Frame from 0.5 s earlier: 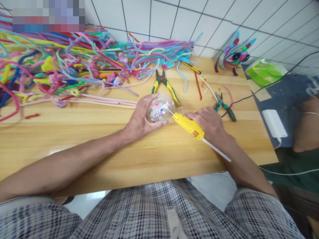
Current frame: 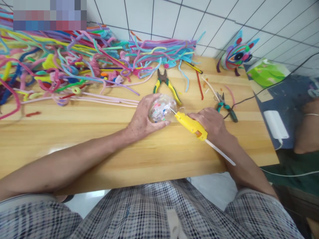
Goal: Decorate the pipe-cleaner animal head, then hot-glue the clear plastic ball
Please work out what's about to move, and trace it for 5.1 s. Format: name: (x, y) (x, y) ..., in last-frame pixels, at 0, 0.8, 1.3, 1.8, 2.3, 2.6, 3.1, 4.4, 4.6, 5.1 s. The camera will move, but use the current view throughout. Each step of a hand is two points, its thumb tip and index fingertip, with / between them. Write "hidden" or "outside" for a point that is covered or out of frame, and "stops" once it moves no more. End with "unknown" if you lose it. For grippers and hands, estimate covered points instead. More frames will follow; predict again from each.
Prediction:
right hand: (192, 128)/(186, 115) (191, 128)/(186, 118) (190, 127)/(185, 118) (190, 128)/(185, 119) (190, 129)/(185, 119) (189, 128)/(185, 120) (188, 129)/(184, 120) (189, 129)/(185, 122) stops

